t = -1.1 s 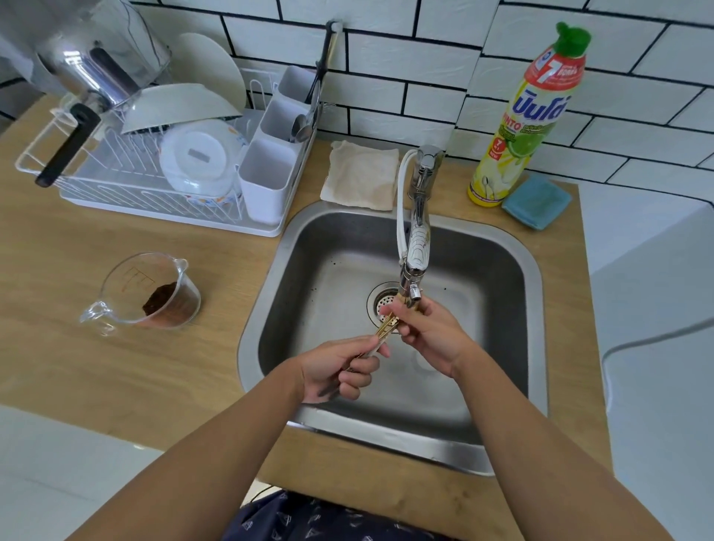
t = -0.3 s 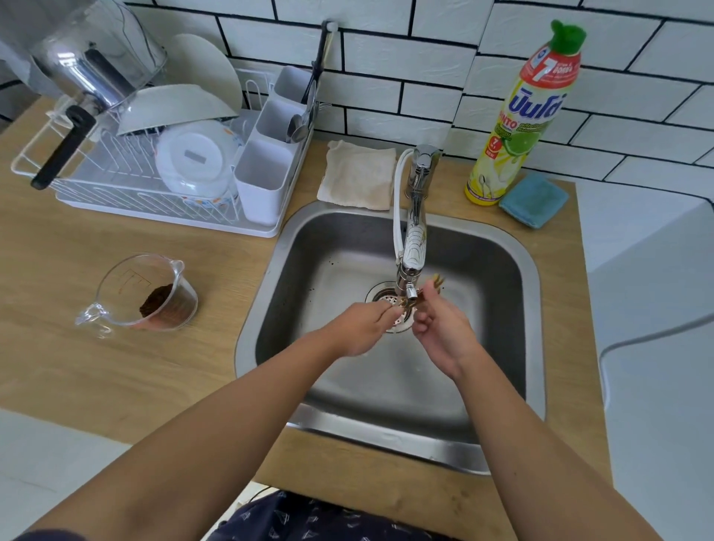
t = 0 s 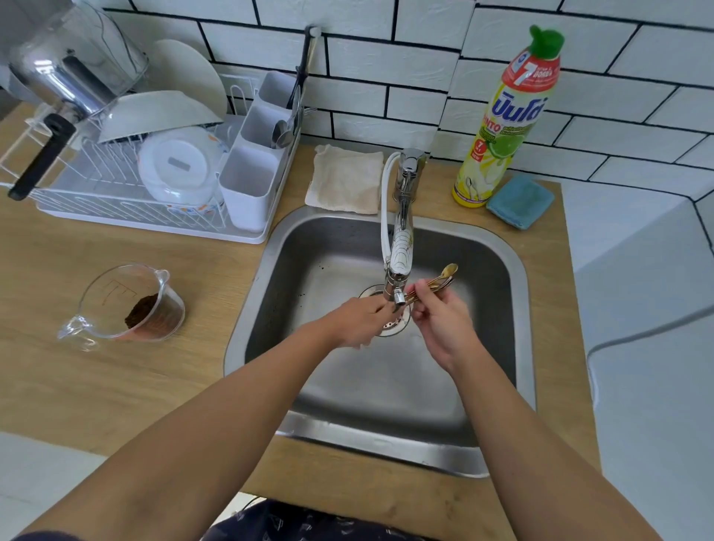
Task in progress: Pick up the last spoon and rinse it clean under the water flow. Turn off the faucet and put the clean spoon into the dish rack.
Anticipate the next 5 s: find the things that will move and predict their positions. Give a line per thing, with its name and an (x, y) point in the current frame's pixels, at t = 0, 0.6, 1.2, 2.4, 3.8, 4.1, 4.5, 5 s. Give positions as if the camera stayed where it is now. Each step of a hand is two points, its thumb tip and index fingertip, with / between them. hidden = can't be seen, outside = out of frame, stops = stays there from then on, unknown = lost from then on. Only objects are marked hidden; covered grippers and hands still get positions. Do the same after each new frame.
bunch of gold and silver spoons: (411, 298) (395, 321) (316, 278) (318, 311) (320, 308) (309, 331) (315, 309) (359, 337)
left hand: (400, 300)/(391, 321) (396, 322)/(396, 336) (329, 288)/(324, 304) (324, 319)/(316, 324) (315, 328)/(311, 322) (305, 343)/(303, 335) (315, 333)/(312, 323) (366, 343)/(358, 360)
right hand: (416, 285)/(413, 285) (400, 301)/(414, 279) (446, 300)/(456, 309) (419, 228)/(405, 169) (403, 351)/(412, 332) (411, 346)/(412, 335) (410, 345)/(419, 338) (382, 327)/(378, 344)

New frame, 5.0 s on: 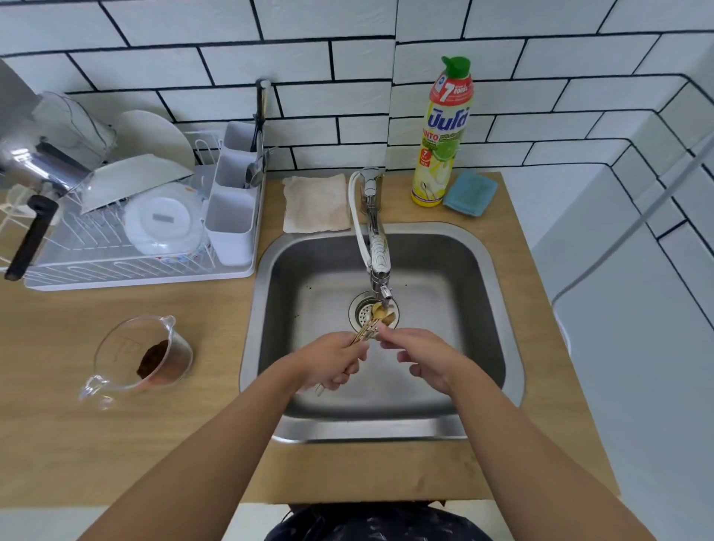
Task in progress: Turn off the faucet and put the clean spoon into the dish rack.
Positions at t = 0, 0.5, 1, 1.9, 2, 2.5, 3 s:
bunch of gold and silver spoons: (358, 338) (400, 322) (401, 327) (321, 147) (284, 141) (254, 193) (248, 202)
left hand: (366, 342)/(362, 359) (395, 333)/(384, 359) (325, 307)/(364, 329) (184, 176)/(224, 185) (173, 162)/(211, 173) (189, 163)/(217, 176) (195, 176)/(214, 186)
right hand: (377, 324)/(376, 342) (403, 307)/(390, 314) (406, 313)/(392, 322) (314, 136)/(297, 150) (273, 136)/(259, 148) (244, 199)/(250, 214) (228, 207)/(248, 198)

